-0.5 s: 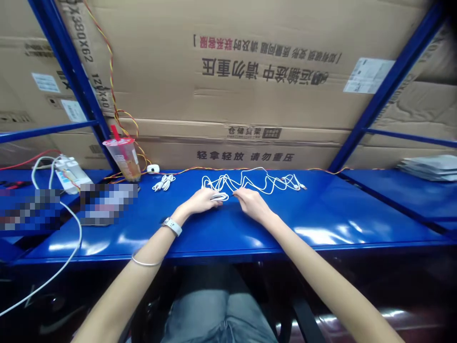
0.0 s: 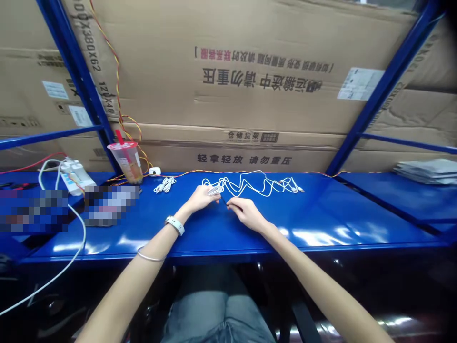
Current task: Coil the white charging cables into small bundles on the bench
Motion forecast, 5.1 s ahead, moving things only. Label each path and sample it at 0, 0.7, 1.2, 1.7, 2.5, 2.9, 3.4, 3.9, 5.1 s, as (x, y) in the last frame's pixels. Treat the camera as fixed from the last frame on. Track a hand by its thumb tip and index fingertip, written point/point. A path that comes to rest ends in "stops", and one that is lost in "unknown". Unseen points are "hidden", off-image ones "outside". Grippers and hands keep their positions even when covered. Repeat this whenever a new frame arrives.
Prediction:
coiled white charging cable: (215, 191) (217, 219) (205, 276) (205, 277) (192, 230) (205, 212) (203, 206) (208, 181) (215, 185)
black twist tie: (226, 203) (230, 213) (221, 247) (216, 257) (214, 225) (219, 219) (219, 214) stops
left hand: (220, 196)/(218, 201) (212, 228)/(214, 232) (217, 266)/(219, 277) (218, 267)/(218, 275) (193, 231)/(198, 233) (207, 216)/(205, 220) (209, 215)/(207, 211) (206, 168)/(217, 175) (213, 178)/(217, 180)
right hand: (230, 204)/(226, 210) (234, 212)/(229, 217) (223, 238)/(229, 245) (218, 248)/(225, 254) (224, 225)/(229, 231) (228, 216)/(231, 220) (231, 216)/(232, 213) (218, 179)/(218, 181) (225, 180)/(228, 182)

